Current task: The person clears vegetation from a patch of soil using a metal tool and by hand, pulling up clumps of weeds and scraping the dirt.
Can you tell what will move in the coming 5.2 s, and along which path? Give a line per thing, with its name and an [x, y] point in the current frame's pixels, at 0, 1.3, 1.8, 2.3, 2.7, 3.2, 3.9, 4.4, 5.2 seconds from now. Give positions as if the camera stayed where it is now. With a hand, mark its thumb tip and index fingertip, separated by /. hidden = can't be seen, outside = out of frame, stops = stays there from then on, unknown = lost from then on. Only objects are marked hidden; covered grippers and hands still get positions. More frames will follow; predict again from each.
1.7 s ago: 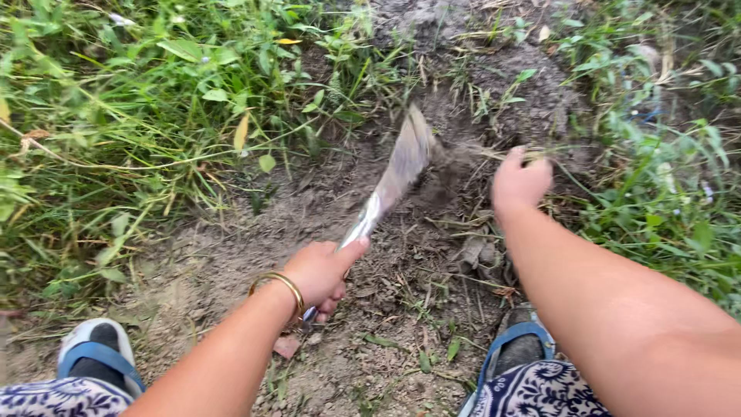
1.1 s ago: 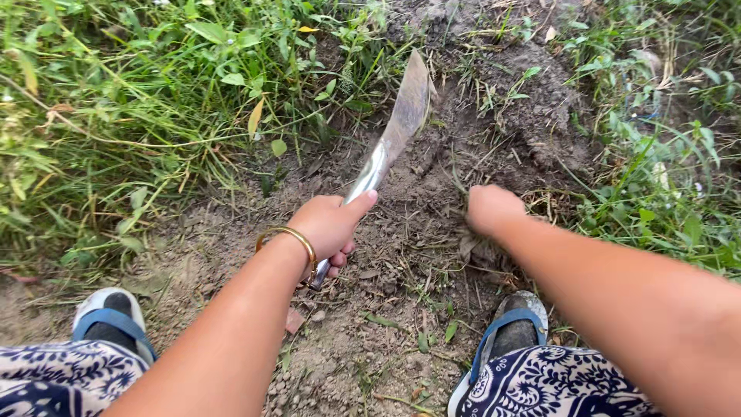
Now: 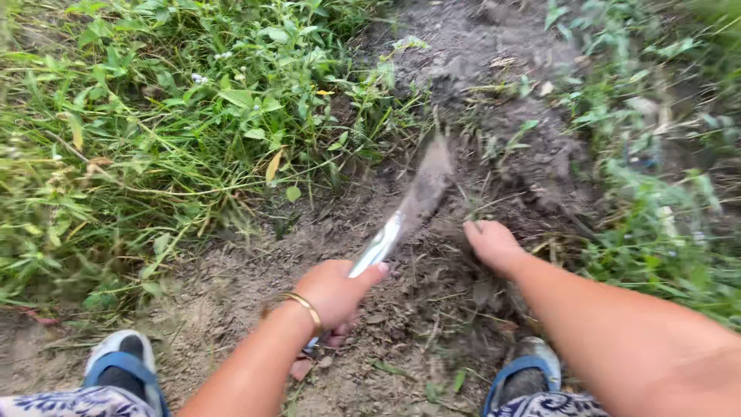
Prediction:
metal machete-like weeding tool: [394, 225] outside outside outside [123, 322] [143, 347] [129, 373] outside outside
left hand: [382, 268]/[362, 295] outside outside [63, 281]/[59, 293] [164, 354]/[171, 358] [174, 367]/[183, 384] [168, 384]/[175, 416] outside outside
right hand: [465, 227]/[470, 240] outside [229, 352]/[241, 328] [199, 391]/[213, 359] [221, 331]/[228, 307] [220, 297]/[236, 274] [237, 315]/[235, 299] [228, 343]/[208, 322] [171, 381]/[114, 355]

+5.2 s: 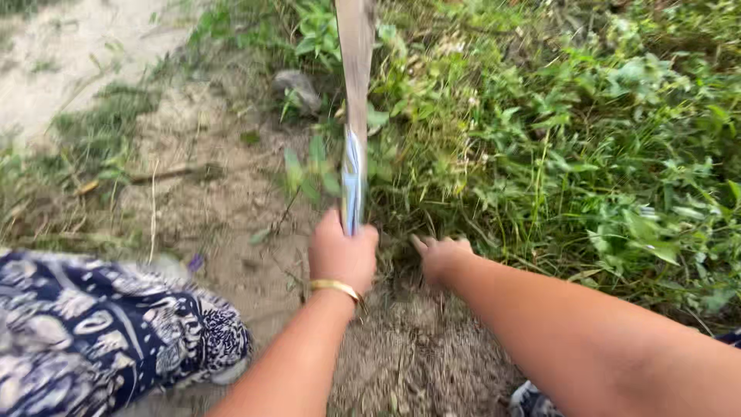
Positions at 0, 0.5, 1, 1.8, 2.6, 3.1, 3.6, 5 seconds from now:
metal machete-like weeding tool: [354, 133] [78, 130] [277, 212] [313, 237] [306, 253] [298, 241] [310, 264] [330, 299]
clump of weeds with roots: hidden hidden hidden hidden [392, 272] [415, 245] [378, 249] [462, 227]
left hand: [363, 223]/[351, 221] [212, 195]/[202, 204] [281, 288]/[278, 295] [316, 304]/[309, 304] [289, 272]/[290, 290] [279, 247]/[279, 262] [297, 269]/[295, 286] [306, 342]/[304, 326]
right hand: [430, 282]/[413, 235] [415, 242]/[399, 223] [423, 240]/[402, 222] [425, 234]/[421, 233] [399, 273]/[411, 268] [422, 243]/[414, 239] [388, 271]/[394, 262] [448, 226]/[465, 227]

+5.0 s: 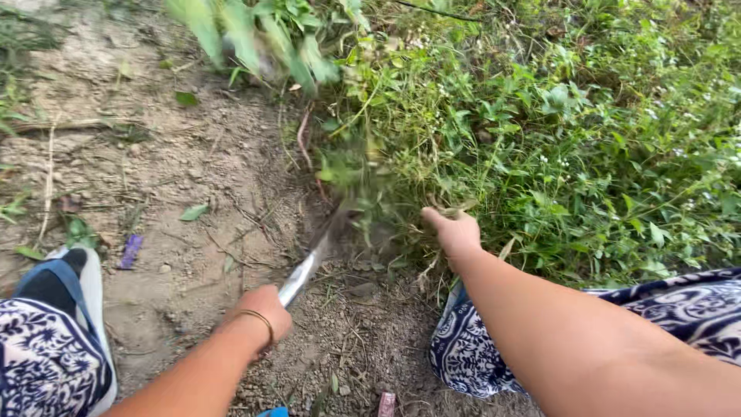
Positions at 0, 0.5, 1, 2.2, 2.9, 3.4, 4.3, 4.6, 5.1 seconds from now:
metal machete-like weeding tool: [309, 265] [312, 271] [335, 274] [340, 240] [338, 227] [329, 185] [327, 248] [290, 155] [306, 148]
clump of weeds with roots: [442, 213] [454, 204] [451, 217] [413, 249] [386, 256] [483, 187] [459, 213] [459, 215] [466, 224]
left hand: [281, 304]/[279, 289] [289, 311]/[286, 301] [299, 309]/[298, 295] [312, 293]/[312, 284] [329, 279]/[327, 267] [320, 239]/[315, 227] [308, 283]/[300, 279] [322, 240]/[315, 234] [338, 224]/[328, 224]
right hand: [431, 209]/[443, 213] [449, 213]/[451, 213] [444, 223]/[445, 226] [418, 267]/[411, 255] [395, 258]/[396, 253] [474, 191]/[474, 210] [453, 215]/[456, 227] [451, 222]/[455, 229] [453, 225]/[460, 232]

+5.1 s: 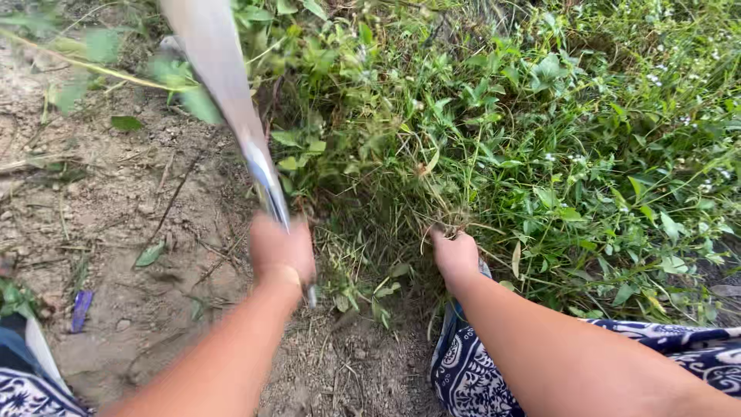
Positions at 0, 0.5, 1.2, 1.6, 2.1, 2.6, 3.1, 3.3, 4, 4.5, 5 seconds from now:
metal machete-like weeding tool: [257, 156] [260, 140] [298, 238] [277, 232] [245, 213] [291, 143] [294, 155] [330, 302] [304, 266] [257, 225] [246, 211]
clump of weeds with roots: [447, 224] [454, 227] [390, 205] [383, 218] [416, 236] [476, 225] [478, 215] [476, 214] [390, 235] [386, 244] [385, 252]
left hand: [304, 241]/[292, 241] [308, 236]/[298, 232] [284, 304]/[283, 291] [256, 292]/[251, 284] [240, 283]/[234, 275] [313, 242]/[301, 227] [307, 265]/[303, 255] [300, 355]/[294, 343] [284, 334]/[274, 337] [266, 300]/[258, 293] [257, 286]/[246, 274]
right hand: [433, 226]/[442, 231] [440, 231]/[448, 238] [390, 246]/[390, 228] [389, 242]/[391, 238] [422, 259]/[426, 258] [463, 223]/[470, 240] [466, 213]/[467, 218] [459, 216]/[467, 223] [380, 280]/[374, 248] [384, 269]/[391, 263] [383, 263]/[393, 263]

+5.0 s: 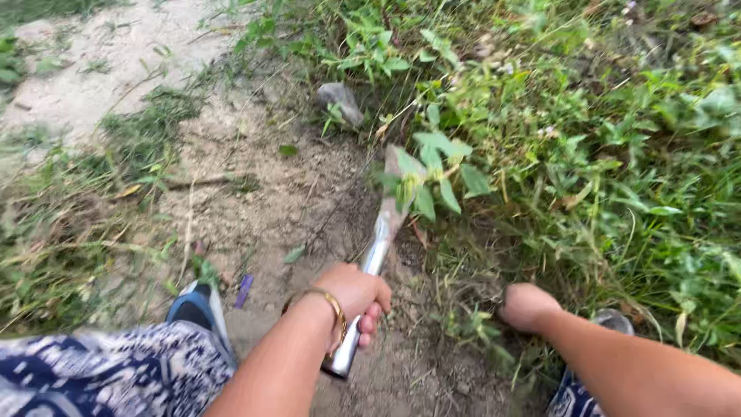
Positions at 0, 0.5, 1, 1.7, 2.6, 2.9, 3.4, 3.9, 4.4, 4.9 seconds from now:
metal machete-like weeding tool: [380, 237] [292, 141] [368, 202] [297, 111] [343, 216] [350, 253] [356, 268] [300, 199] [314, 209] [314, 194]
clump of weeds with roots: [500, 295] [615, 186] [598, 193] [517, 265] [549, 229] [489, 241] [438, 221] [400, 190] [402, 186] [448, 198]
left hand: [382, 307]/[373, 295] [333, 222]/[324, 223] [357, 277]/[351, 281] [334, 167]/[331, 174] [320, 270]/[317, 276] [327, 271]/[327, 274] [339, 292]/[338, 290] [326, 251]/[313, 244] [332, 264]/[323, 256] [320, 247]/[315, 249]
right hand: [496, 307]/[508, 308] [590, 176]/[596, 174] [560, 199]/[564, 199] [499, 282]/[507, 266] [520, 232]/[526, 231] [466, 252]/[472, 245] [432, 231]/[428, 218] [415, 206]/[410, 186] [411, 193]/[415, 192] [453, 188]/[462, 191]

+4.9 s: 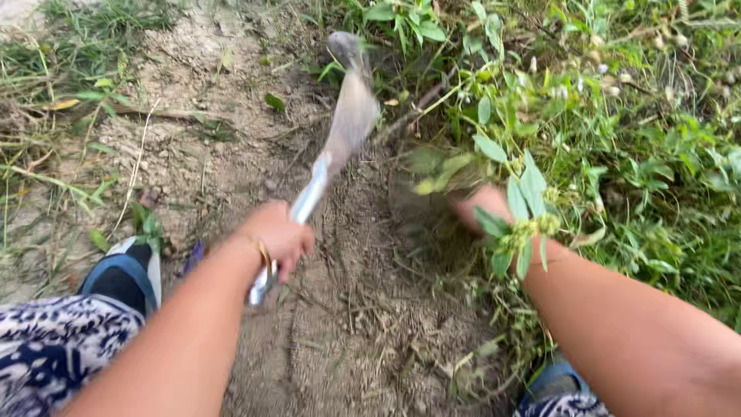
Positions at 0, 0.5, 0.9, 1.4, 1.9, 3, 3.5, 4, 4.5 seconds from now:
metal machete-like weeding tool: [318, 176] [362, 282] [341, 204] [342, 132] [349, 127] [301, 194] [327, 204] [312, 189] outside
clump of weeds with roots: [454, 203] [568, 272] [563, 250] [562, 241] [541, 255] [391, 220] [431, 207] [605, 274] [566, 306]
left hand: [315, 239]/[307, 239] [340, 314]/[335, 308] [348, 271]/[337, 261] [370, 226]/[359, 229] [372, 223]/[363, 223] [307, 264]/[299, 254] [311, 274]/[306, 262] [317, 266]/[308, 256] [623, 17]/[577, 41]
right hand: [464, 194]/[470, 197] [563, 270]/[564, 273] [541, 251]/[540, 252] [533, 253]/[542, 249] [515, 264]/[523, 255] [402, 238]/[414, 233] [418, 219]/[423, 216] [589, 275]/[586, 280] [549, 316]/[536, 314]

